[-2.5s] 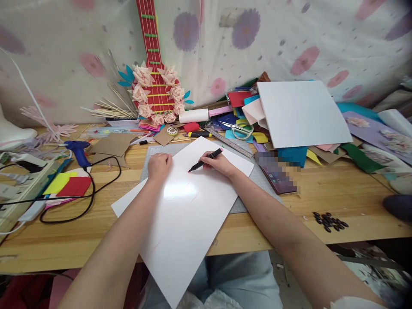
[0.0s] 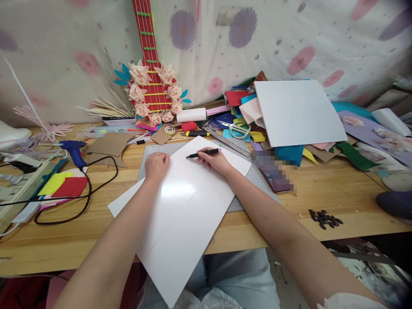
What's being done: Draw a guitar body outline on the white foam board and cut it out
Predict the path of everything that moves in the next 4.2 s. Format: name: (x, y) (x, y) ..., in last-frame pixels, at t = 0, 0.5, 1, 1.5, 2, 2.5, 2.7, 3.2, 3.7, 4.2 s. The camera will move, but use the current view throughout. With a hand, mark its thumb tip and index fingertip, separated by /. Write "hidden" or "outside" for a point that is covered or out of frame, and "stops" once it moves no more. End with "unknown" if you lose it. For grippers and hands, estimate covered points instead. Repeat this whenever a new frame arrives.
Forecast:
black marker pen: (203, 154) (203, 157) (209, 148) (202, 156) (204, 152) (212, 146) (209, 148) (204, 151) (206, 151) (221, 146)
right hand: (199, 152)/(198, 152) (198, 154)/(197, 157) (204, 145)/(203, 146) (198, 153)/(197, 156) (200, 151)/(199, 153) (206, 146)/(206, 143) (205, 147)/(204, 146) (202, 150)/(201, 150) (201, 150)/(201, 149) (215, 144)/(217, 143)

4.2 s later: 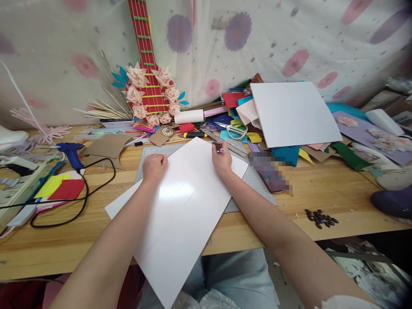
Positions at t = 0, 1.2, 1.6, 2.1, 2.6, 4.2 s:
white foam board: (178, 210) (178, 210) (178, 210) (178, 210) (178, 207) (202, 181)
black marker pen: (218, 148) (206, 150) (212, 148) (218, 146) (229, 153) (215, 128)
left hand: (165, 156)/(165, 162) (165, 156)/(165, 162) (164, 156)/(165, 162) (165, 156)/(165, 162) (164, 156)/(164, 162) (132, 144)/(124, 137)
right hand: (212, 146)/(214, 144) (201, 149)/(202, 148) (208, 147)/(209, 145) (214, 144)/(216, 142) (223, 149)/(223, 146) (215, 135)/(208, 122)

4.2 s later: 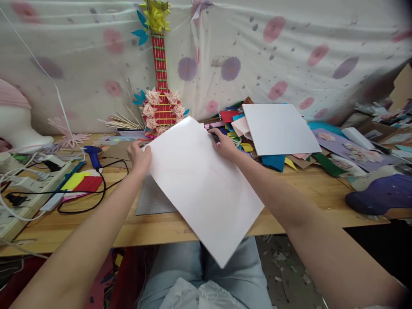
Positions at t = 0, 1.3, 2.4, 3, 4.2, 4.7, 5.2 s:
white foam board: (203, 179) (186, 162) (201, 164) stops
black marker pen: (214, 137) (214, 143) (242, 140) (217, 145) (206, 155) stops
left hand: (147, 147)/(141, 142) (143, 166)/(134, 159) (172, 157)/(167, 154) (173, 155)/(173, 158) (172, 163)/(170, 157) stops
right hand: (214, 143)/(208, 132) (211, 145)/(211, 136) (238, 139)/(240, 133) (216, 141)/(213, 142) (202, 152)/(202, 154) stops

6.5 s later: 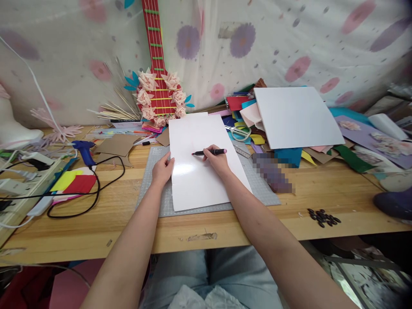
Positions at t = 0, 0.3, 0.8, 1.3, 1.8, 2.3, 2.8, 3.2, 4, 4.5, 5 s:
white foam board: (203, 160) (203, 160) (203, 160) (203, 160) (195, 170) (198, 163) (172, 123) (175, 156) (185, 169) (186, 166) (186, 166)
black marker pen: (209, 152) (210, 152) (205, 155) (209, 154) (237, 137) (234, 136) (242, 126) (228, 130) (209, 147) (197, 161) (196, 161)
left hand: (173, 159)/(170, 152) (173, 159)/(170, 152) (173, 159)/(170, 152) (172, 159)/(170, 152) (165, 154)/(165, 148) (161, 151)/(161, 143) (146, 160)/(140, 148) (125, 162)/(105, 151) (163, 164)/(161, 157) (164, 161)/(163, 155) (163, 160)/(163, 155)
right hand: (205, 150)/(205, 154) (206, 149)/(206, 153) (201, 153)/(201, 157) (205, 152)/(204, 154) (233, 131)/(232, 131) (229, 136)/(229, 127) (236, 127)/(243, 116) (223, 130)/(224, 122) (209, 147)/(205, 145) (195, 157)/(196, 159) (192, 160)/(194, 161)

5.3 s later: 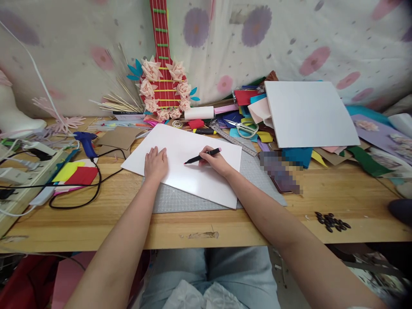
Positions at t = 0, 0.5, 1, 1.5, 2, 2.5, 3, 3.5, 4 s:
white foam board: (189, 162) (189, 162) (189, 162) (189, 162) (189, 162) (189, 162) (189, 162) (189, 162) (192, 172)
black marker pen: (202, 156) (202, 157) (203, 157) (203, 160) (203, 159) (203, 161) (203, 160) (212, 162) (224, 139)
right hand: (199, 153)/(202, 156) (198, 154)/(202, 156) (198, 153)/(203, 156) (200, 157)/(204, 159) (200, 157)/(203, 159) (201, 158)/(204, 161) (201, 158)/(204, 160) (209, 159)/(212, 161) (217, 141)/(216, 136)

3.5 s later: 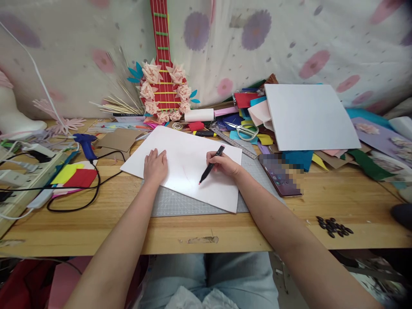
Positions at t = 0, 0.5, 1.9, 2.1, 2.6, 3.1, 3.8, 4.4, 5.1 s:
white foam board: (189, 165) (192, 175) (220, 154) (218, 157) (213, 157) stops
black marker pen: (212, 165) (224, 142) (260, 159) (257, 157) (220, 142) (221, 148) (219, 149) (216, 150) (211, 151)
left hand: (165, 157)/(165, 151) (165, 161)/(168, 155) (180, 159)/(188, 156) (177, 160)/(184, 157) (163, 158)/(167, 151) (157, 158)/(162, 153) stops
right hand: (209, 162)/(212, 164) (217, 144)/(216, 139) (249, 168)/(262, 149) (246, 160)/(255, 146) (221, 137)/(217, 139) (219, 144)/(218, 148) (217, 145)/(216, 149) (212, 146)/(212, 151) (207, 147)/(206, 151)

